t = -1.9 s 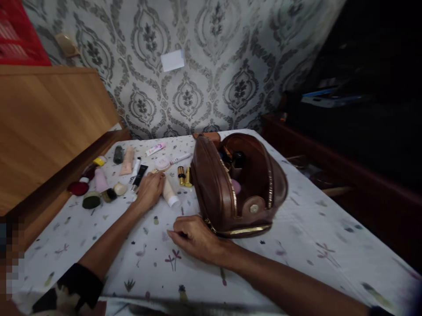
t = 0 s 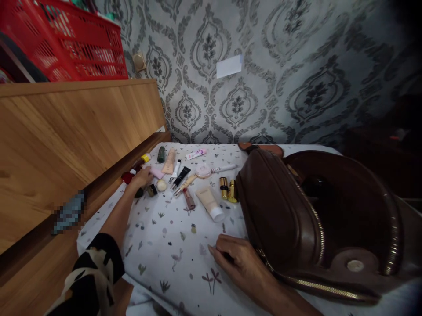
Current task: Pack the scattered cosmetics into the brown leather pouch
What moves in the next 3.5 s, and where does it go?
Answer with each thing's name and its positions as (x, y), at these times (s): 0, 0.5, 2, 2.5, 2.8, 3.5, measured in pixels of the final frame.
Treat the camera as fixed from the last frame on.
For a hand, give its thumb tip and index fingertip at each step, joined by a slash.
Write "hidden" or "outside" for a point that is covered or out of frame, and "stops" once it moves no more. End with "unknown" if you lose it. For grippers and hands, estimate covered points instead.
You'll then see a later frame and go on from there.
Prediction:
dark red bottle with white cap: (137, 166) (137, 166) (142, 169) (144, 171) (144, 173) hidden
left hand: (155, 174)/(152, 170) (139, 169)/(135, 166) (147, 174)/(140, 171) (145, 175)/(144, 173) (147, 174)/(149, 171) (150, 170)/(148, 165)

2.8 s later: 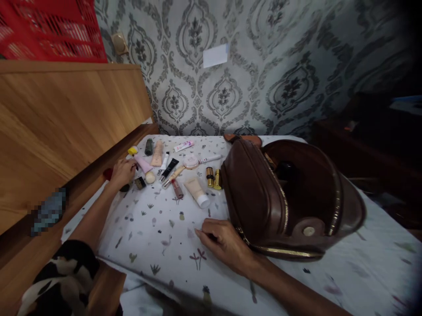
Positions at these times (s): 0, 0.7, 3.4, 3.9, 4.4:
dark red bottle with white cap: (132, 167) hidden (138, 160) (174, 175) (204, 216)
left hand: (134, 167)/(137, 164) (138, 163)/(135, 158) (134, 150)/(129, 152) (166, 162)/(166, 161) (203, 200)/(204, 197)
right hand: (197, 229)/(213, 244) (196, 228)/(214, 242) (197, 234)/(213, 246) (199, 228)/(202, 233) (198, 224)/(198, 203)

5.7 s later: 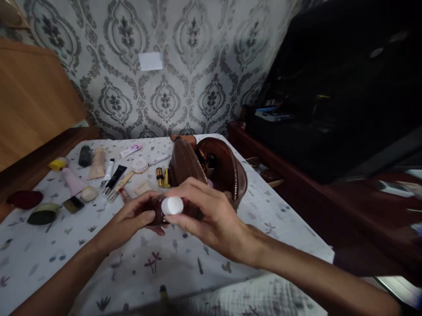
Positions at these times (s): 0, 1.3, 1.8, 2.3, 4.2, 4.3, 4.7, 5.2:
beige tube with white cap: (143, 188) (143, 188) (143, 188) (143, 188) (143, 188) (143, 188) (143, 188) (145, 196)
dark red bottle with white cap: (167, 209) (224, 170) (216, 171) (220, 168) hidden hidden hidden (214, 173)
left hand: (155, 212)/(168, 202) (192, 213)/(204, 190) (191, 212)/(203, 189) (188, 216)/(201, 192) (175, 213)/(187, 192) (163, 206)/(172, 188) (142, 190)/(147, 176) (145, 201)/(149, 190)
right hand: (168, 216)/(163, 200) (226, 168)/(225, 168) (218, 166)/(217, 168) (222, 165)/(220, 164) unknown

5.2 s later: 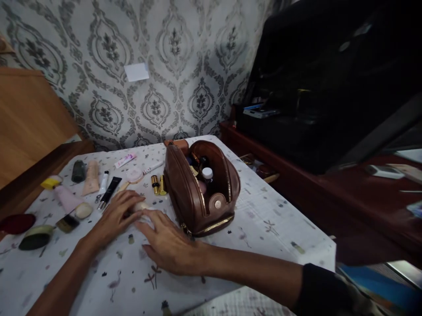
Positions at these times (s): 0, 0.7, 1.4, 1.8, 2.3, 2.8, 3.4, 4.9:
beige tube with white cap: (140, 207) (147, 213) (146, 221) (149, 208) stops
round jar with green lid: (36, 238) (36, 238) (36, 238) (36, 238) (36, 238) (69, 244) (115, 251) (214, 172)
left hand: (141, 212)/(144, 200) (145, 221)/(146, 205) (150, 224)/(151, 209) (147, 215)/(146, 196) (94, 193)/(81, 185) (65, 228)/(58, 234) (129, 249)/(125, 222) (221, 236)/(213, 197)
right hand: (144, 246)/(136, 227) (150, 240)/(145, 220) (160, 234)/(144, 215) (159, 230)/(145, 216) (157, 232)/(144, 215) (157, 233)/(144, 216) (150, 237)/(139, 229) (211, 182)/(209, 162)

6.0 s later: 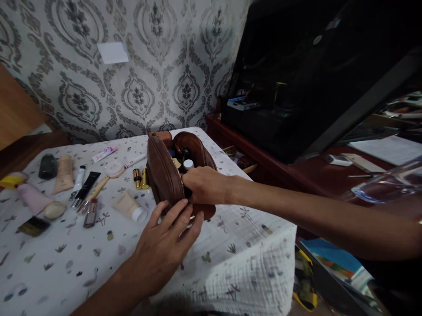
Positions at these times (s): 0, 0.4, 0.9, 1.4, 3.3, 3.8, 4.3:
beige tube with white cap: (129, 208) (129, 208) (127, 216) (124, 225) (114, 218) stops
pink tube with silver cap: (34, 198) (34, 198) (34, 198) (34, 198) hidden hidden (25, 238)
small black and gold cosmetic: (34, 226) (34, 226) (34, 226) (34, 226) (34, 226) (34, 226) (43, 233)
left hand: (181, 228)/(201, 216) (185, 231)/(200, 214) (142, 216)/(153, 199) (122, 234)/(121, 221) (49, 186)/(49, 184) unknown
right hand: (188, 195)/(187, 190) (186, 191)/(183, 191) (185, 183)/(188, 188) (197, 178)/(198, 186) (148, 243)/(139, 253) (147, 252)/(145, 255) (149, 246)/(145, 254)

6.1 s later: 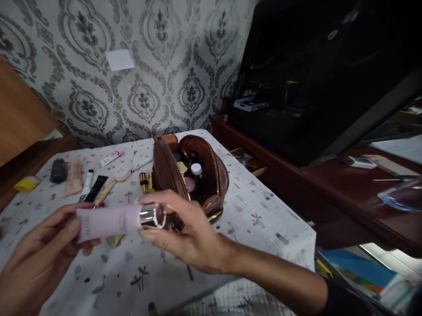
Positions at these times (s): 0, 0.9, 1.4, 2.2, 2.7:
beige tube with white cap: (115, 240) (115, 240) (115, 240) (115, 240) (133, 205)
pink tube with silver cap: (119, 220) (209, 171) (207, 176) stops
left hand: (89, 216)/(90, 206) (172, 240)/(187, 234) (175, 242)/(186, 244) (174, 242)/(183, 243) (142, 218)/(150, 213)
right hand: (140, 238)/(137, 205) (207, 171)/(210, 171) (204, 173)/(198, 165) (203, 170)/(197, 164) (199, 164)/(195, 160)

